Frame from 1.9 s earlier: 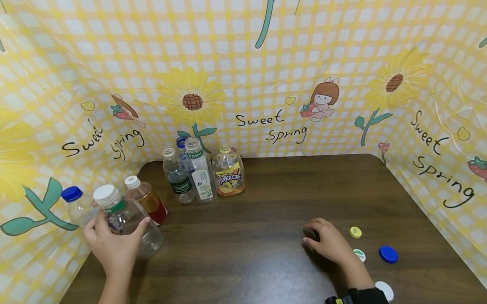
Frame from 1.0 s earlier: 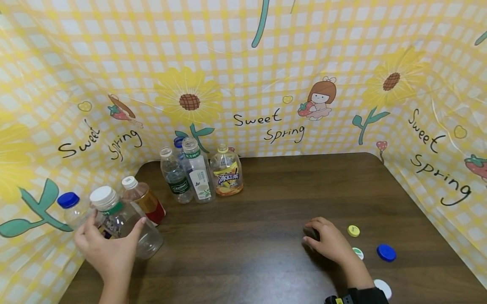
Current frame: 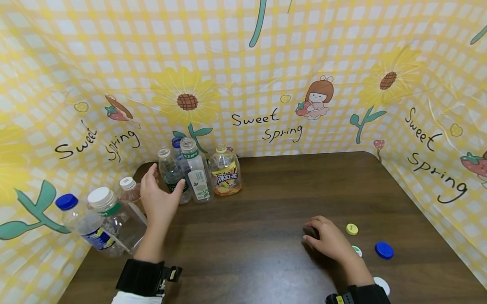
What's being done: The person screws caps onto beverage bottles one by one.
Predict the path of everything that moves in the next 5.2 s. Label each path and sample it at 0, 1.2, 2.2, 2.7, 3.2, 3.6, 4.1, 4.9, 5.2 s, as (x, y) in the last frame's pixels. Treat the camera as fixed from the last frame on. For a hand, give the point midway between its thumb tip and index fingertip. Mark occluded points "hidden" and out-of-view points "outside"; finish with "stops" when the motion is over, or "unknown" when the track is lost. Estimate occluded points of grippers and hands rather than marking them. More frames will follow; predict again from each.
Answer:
small clear water bottle with dark green label: (174, 177) (174, 177) (169, 178) (172, 183) (178, 191) (200, 202) (223, 208) (254, 217) (257, 218)
left hand: (163, 172) (161, 161) (160, 165) (163, 172) (169, 181) (190, 191) (214, 197) (248, 207) (251, 208)

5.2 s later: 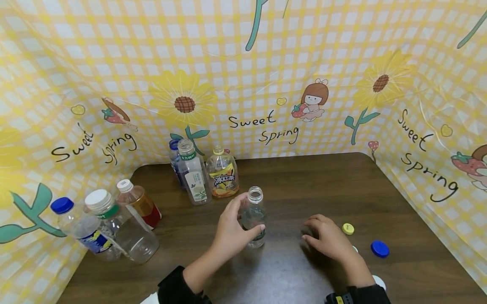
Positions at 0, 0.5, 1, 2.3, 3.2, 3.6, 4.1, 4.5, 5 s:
small white cap with green logo: (355, 249) (355, 249) (355, 249) (341, 240) (324, 213) (312, 206) (296, 199) (278, 190) (262, 183)
left hand: (249, 208) (245, 203) (241, 202) (240, 202) (241, 204) (243, 205) (245, 206) stops
right hand: (296, 229) (306, 227) (328, 237) (329, 241) (311, 216) (300, 210) (284, 202) (266, 193) (250, 186)

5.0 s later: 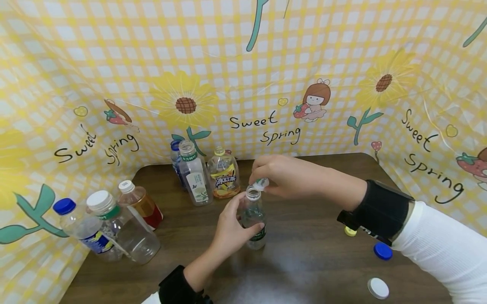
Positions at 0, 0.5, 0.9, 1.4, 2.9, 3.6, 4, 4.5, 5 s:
small clear water bottle with dark green label: (255, 219) (256, 221) (257, 221) (258, 222) (261, 227) (259, 225) (258, 224) (252, 222) (248, 220)
small white cap with green logo: (261, 184) (255, 190) (256, 192) (258, 191) (259, 195) (259, 190) (260, 192) (251, 191) (245, 190)
right hand: (250, 187) (245, 191) (246, 194) (248, 196) (252, 196) (254, 194) (251, 195) (260, 192) (275, 200)

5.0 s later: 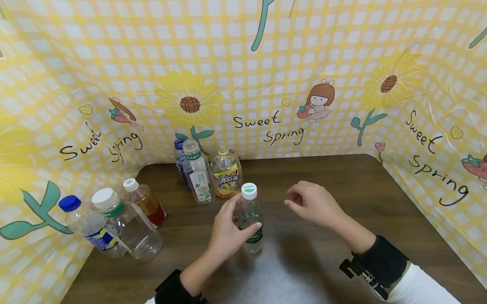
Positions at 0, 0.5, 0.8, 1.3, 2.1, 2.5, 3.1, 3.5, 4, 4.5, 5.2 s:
small clear water bottle with dark green label: (251, 220) (248, 221) (246, 221) (239, 223) (202, 216) (180, 213) (170, 206) (166, 204) stops
small white cap with green logo: (249, 190) (245, 191) (243, 192) (234, 194) (190, 189) (167, 188) (155, 180) (150, 179) stops
left hand: (245, 207) (242, 207) (240, 208) (231, 210) (192, 204) (170, 203) (157, 195) (152, 194) (152, 194) (189, 186) (192, 161)
right hand: (279, 200) (288, 207) (289, 213) (294, 219) (296, 223) (296, 227) (296, 229) (296, 230) (297, 232) (294, 234) (292, 234)

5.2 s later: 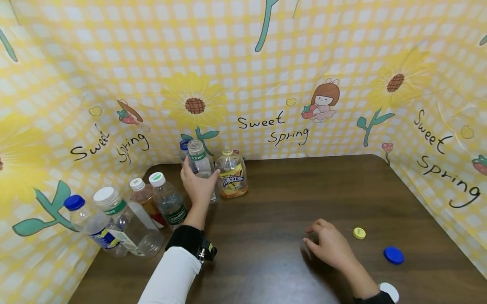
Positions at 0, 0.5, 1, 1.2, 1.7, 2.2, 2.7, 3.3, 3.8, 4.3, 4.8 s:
clear wide-mouth bottle with green neck band: (202, 171) (202, 172) (202, 172) (202, 172) (203, 177) (206, 183) (215, 190) (228, 200) (238, 205) (253, 212) (261, 217)
left hand: (197, 161) (196, 163) (195, 164) (196, 164) (196, 168) (198, 173) (206, 181) (220, 192) (229, 196) (244, 202) (251, 207)

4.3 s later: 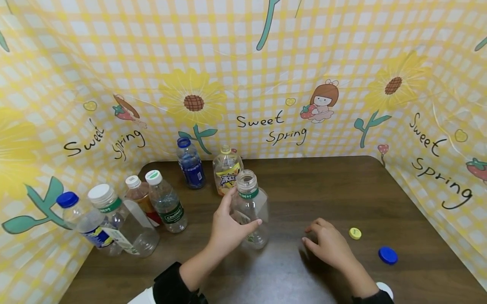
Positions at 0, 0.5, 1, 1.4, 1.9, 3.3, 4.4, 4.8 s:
clear wide-mouth bottle with green neck band: (252, 212) (260, 217) (263, 218) (261, 219) (260, 219) (259, 220) stops
wide white cap: (384, 291) (384, 291) (384, 291) (384, 291) (382, 294) (367, 273) (346, 250) (327, 233)
left hand: (243, 202) (250, 206) (252, 208) (251, 208) stops
right hand: (296, 235) (299, 233) (307, 232) (326, 237) (355, 276) (350, 269) (331, 251) (312, 234)

